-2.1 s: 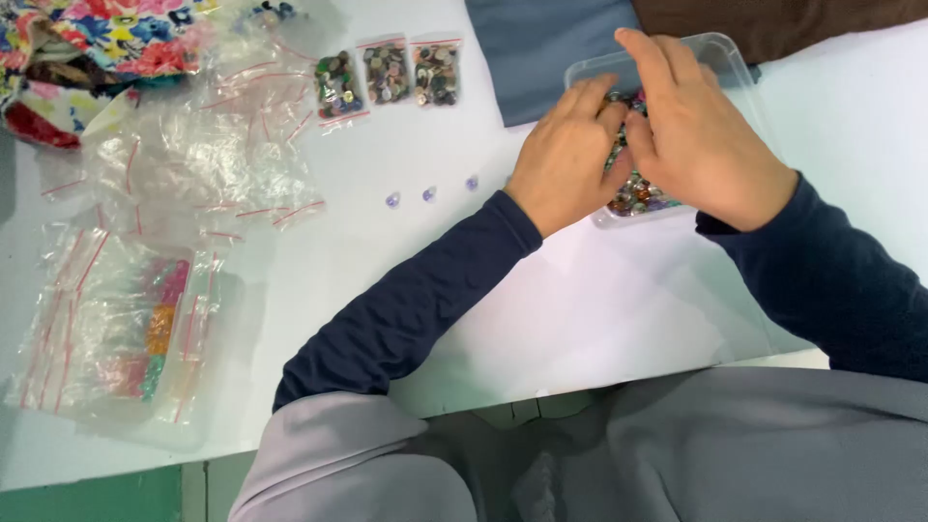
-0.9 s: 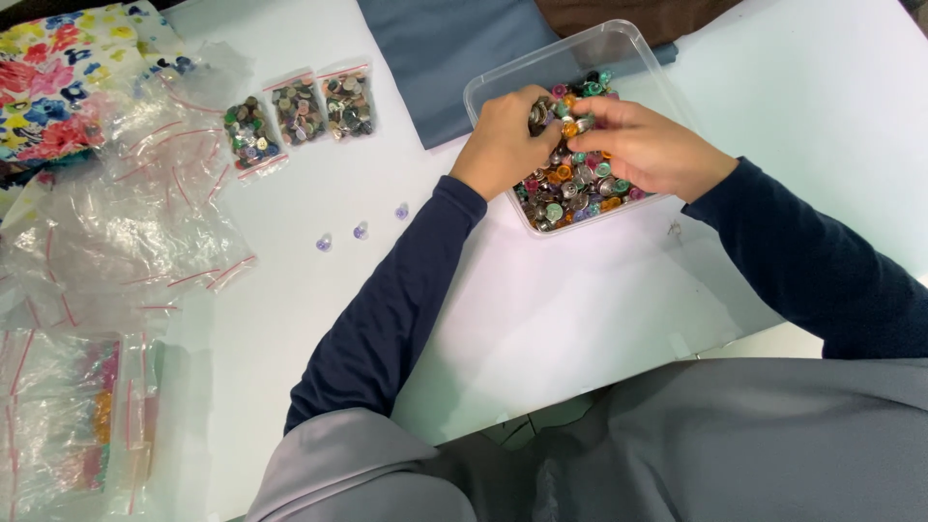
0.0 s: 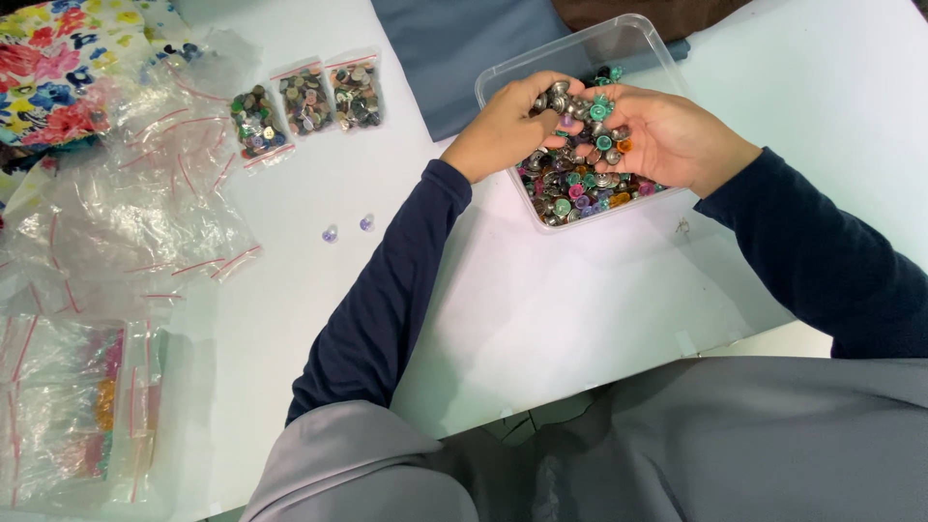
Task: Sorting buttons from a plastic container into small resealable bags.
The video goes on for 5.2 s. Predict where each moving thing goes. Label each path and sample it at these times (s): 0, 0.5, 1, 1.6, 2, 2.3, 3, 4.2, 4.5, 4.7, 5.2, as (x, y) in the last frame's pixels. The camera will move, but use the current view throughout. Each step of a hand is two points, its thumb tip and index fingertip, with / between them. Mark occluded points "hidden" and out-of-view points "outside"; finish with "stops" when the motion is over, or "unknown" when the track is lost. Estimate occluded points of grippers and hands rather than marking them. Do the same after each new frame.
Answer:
translucent purple button: hidden hidden hidden hidden hidden (578, 103) (489, 137) (408, 231) (411, 222) stops
translucent purple button: hidden hidden hidden hidden hidden hidden (563, 125) (456, 209) stops
left hand: (552, 112)/(583, 90) (574, 117)/(589, 83) (564, 97)/(576, 60) (580, 88)/(575, 79) (589, 90)/(582, 108) (573, 108)/(594, 94) (506, 142)/(491, 127) (418, 243)/(411, 194) (417, 230)/(419, 201) stops
right hand: (603, 123)/(573, 97) (608, 108)/(576, 92) (617, 127)/(580, 89) (602, 133)/(571, 92) (590, 136)/(574, 100) (577, 113)/(574, 100) (560, 124)/(570, 117) (451, 222)/(428, 194) stops

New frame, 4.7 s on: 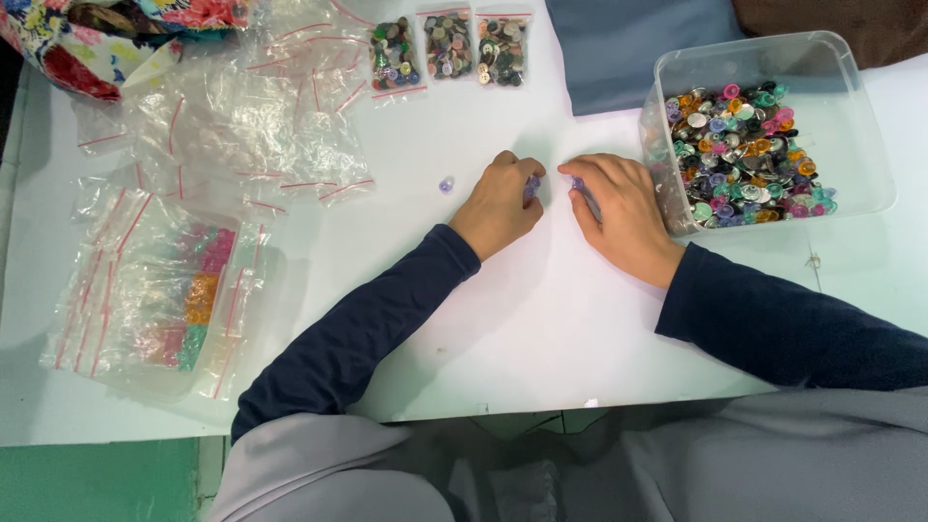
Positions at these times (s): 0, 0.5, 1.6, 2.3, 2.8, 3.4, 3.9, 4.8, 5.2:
left hand: (527, 199)/(535, 172) (531, 202)/(534, 169) (704, 221)/(712, 158) (702, 172)/(721, 143) (690, 168)/(728, 141) (698, 196)/(695, 184) (691, 184)/(689, 183) (680, 172)/(712, 164) (723, 170)/(725, 157)
right hand: (574, 192)/(562, 172) (572, 193)/(562, 171) (724, 211)/(720, 124) (742, 162)/(725, 137) (764, 147)/(725, 133) (738, 195)/(727, 168) (729, 197)/(727, 169) (740, 178)/(708, 165) (747, 165)/(723, 161)

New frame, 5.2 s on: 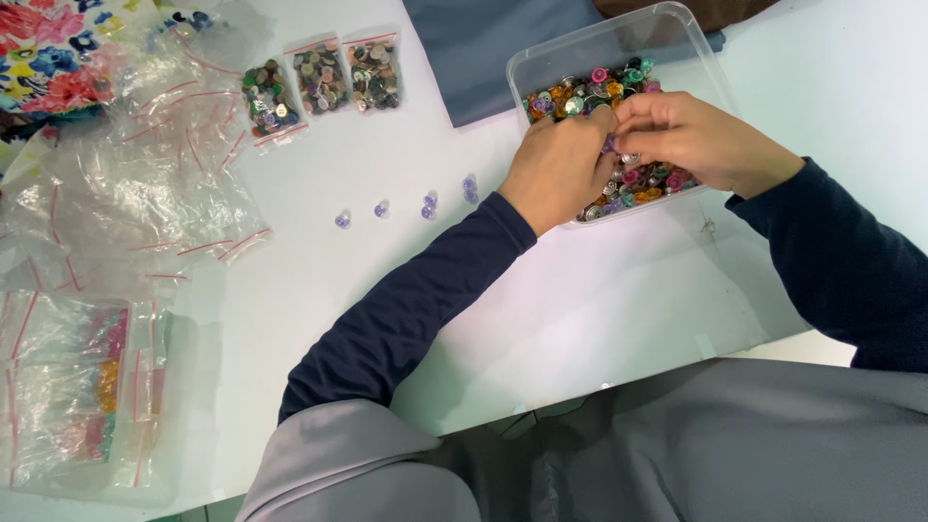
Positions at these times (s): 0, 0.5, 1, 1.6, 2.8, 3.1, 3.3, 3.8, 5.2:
translucent purple button: hidden (613, 131) (595, 109) (394, 231) (392, 218) (394, 216) (394, 217) hidden (405, 218)
translucent purple button: hidden hidden hidden (345, 236) (350, 236) (355, 230) (354, 229) hidden (367, 228)
left hand: (602, 153)/(601, 140) (606, 146)/(588, 161) (467, 126)/(476, 116) (362, 242)/(353, 236) (360, 245)/(354, 214) (356, 241)/(358, 212) (358, 241)/(353, 206) (460, 166)/(454, 113) (592, 140)/(591, 139)
right hand: (615, 147)/(594, 147) (613, 137)/(604, 130) (604, 112)/(587, 99) (401, 233)/(394, 226) (395, 226)/(378, 201) (396, 223)/(380, 200) (394, 227)/(380, 200) (473, 177)/(453, 132) (615, 136)/(589, 129)

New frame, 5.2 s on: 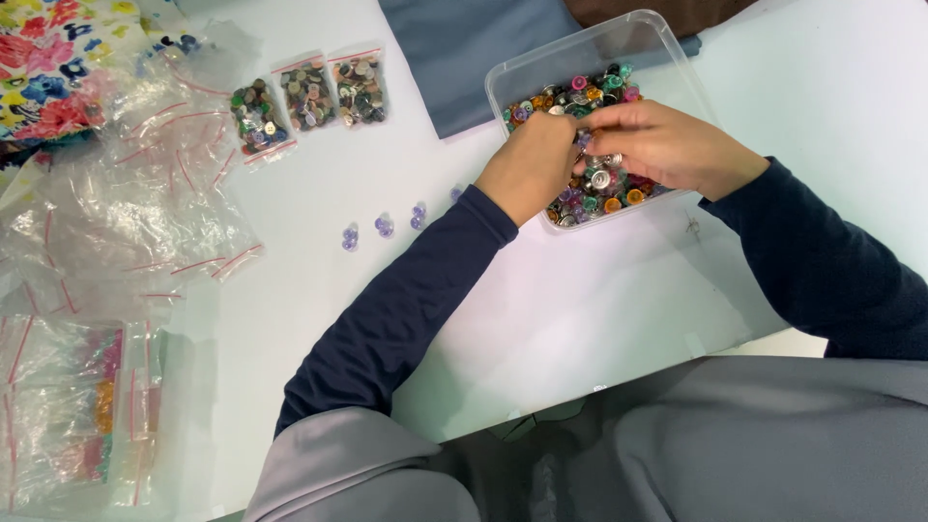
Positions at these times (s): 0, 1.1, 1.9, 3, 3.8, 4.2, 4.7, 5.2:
small clear zip bag with red seal: hidden hidden hidden hidden hidden hidden (198, 248) (232, 274)
translucent purple button: hidden (578, 140) (572, 123) (430, 157) (312, 262) (303, 263) hidden hidden
left hand: (569, 147)/(568, 146) (578, 148)/(585, 130) (572, 131)/(575, 119) (441, 168)/(438, 155) (324, 266)/(302, 261) (321, 270)/(291, 257) (267, 306)/(238, 280) (255, 282)/(209, 252)
right hand: (585, 144)/(562, 137) (595, 117)/(580, 134) (588, 111)/(564, 99) (513, 149)/(519, 138) (313, 253)/(312, 248) (307, 258)/(302, 250) (259, 252)/(275, 257) (224, 227)/(232, 238)

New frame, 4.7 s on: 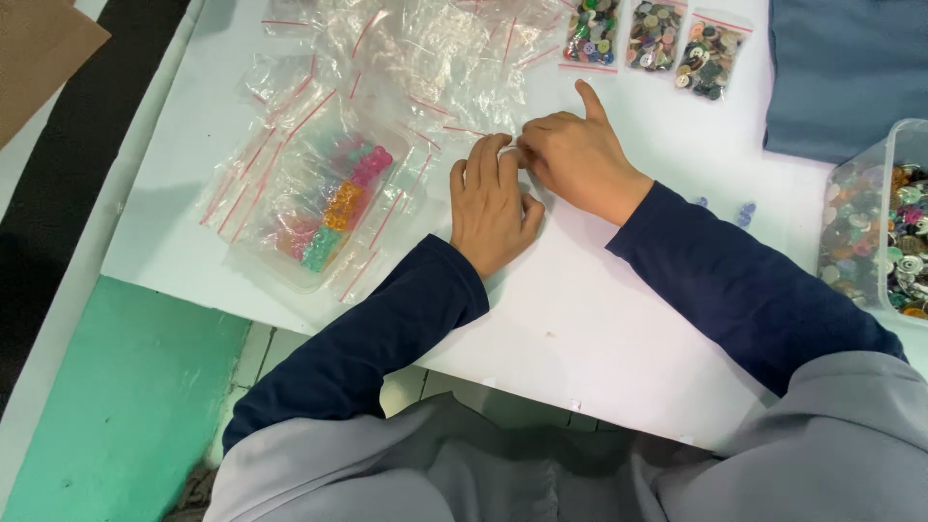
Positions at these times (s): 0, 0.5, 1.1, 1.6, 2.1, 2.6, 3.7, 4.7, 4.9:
small clear zip bag with red seal: (486, 113) (553, 157) (630, 185) (614, 236) (611, 233) (587, 225) (581, 217) (585, 228) (591, 223)
translucent purple button: (618, 190) (618, 190) (618, 190) (618, 190) hidden hidden (628, 153) hidden hidden
left hand: (521, 200)/(519, 163) (564, 176)/(553, 126) (640, 154)/(656, 165) (630, 214)/(630, 204) (626, 180)/(643, 190) (594, 161)/(626, 182) (592, 164)/(620, 176) (593, 177)/(628, 191) (600, 177)/(630, 184)
right hand: (531, 148)/(539, 162) (590, 112)/(575, 125) (688, 160)/(667, 165) (666, 209)/(653, 195) (658, 205)/(655, 201) (669, 156)/(659, 143) (656, 161)/(639, 157) (646, 158)/(640, 144) (656, 164)/(646, 149)

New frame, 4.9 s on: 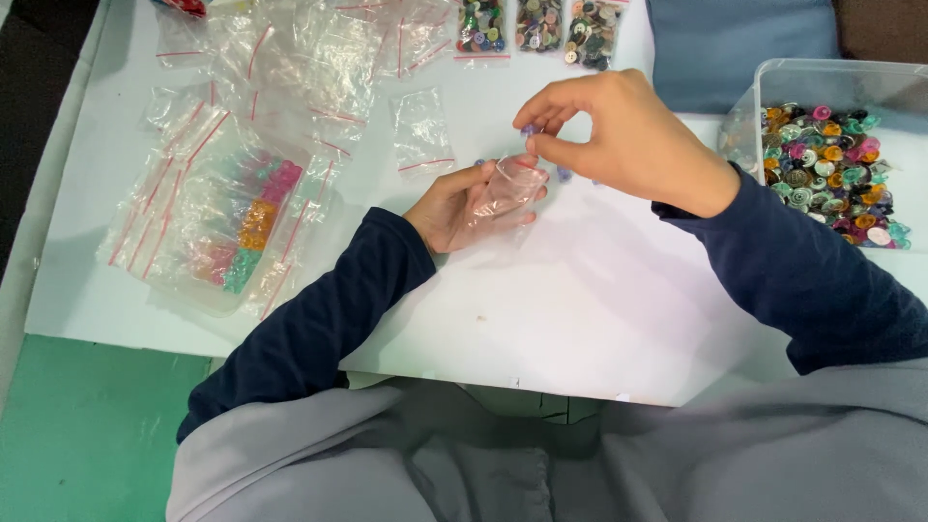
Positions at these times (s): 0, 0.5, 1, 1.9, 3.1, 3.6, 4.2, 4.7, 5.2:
small clear zip bag with red seal: (499, 207) (508, 218) (510, 269) (504, 191) (511, 194) (513, 193) (516, 195) (515, 194) (523, 197)
translucent purple button: (480, 164) (480, 164) (493, 158) (522, 144) hidden hidden hidden hidden hidden
translucent purple button: (563, 170) (563, 170) (563, 170) hidden (536, 140) hidden hidden hidden hidden
translucent purple button: (564, 175) (564, 175) hidden hidden (535, 146) hidden hidden hidden hidden
translucent purple button: hidden (612, 181) (612, 181) (612, 181) (612, 181) (612, 181) (580, 123) (542, 146) hidden
translucent purple button: (528, 130) (498, 249) (491, 284) (507, 221) hidden hidden hidden hidden hidden
left hand: (494, 162)/(530, 165) (504, 186)/(542, 184) (513, 254)/(546, 253) (494, 147)/(531, 148) (503, 155)/(537, 155) (503, 152)/(542, 147) (506, 153)/(541, 150) (508, 154)/(545, 155) (518, 153)/(549, 153)
right hand: (528, 142)/(519, 129) (527, 113)/(514, 119) (491, 185)/(479, 186) (528, 143)/(509, 130) (534, 158)/(523, 148) (611, 170)/(608, 165) (564, 141)/(561, 130) (538, 157)/(532, 142) (649, 176)/(649, 169)

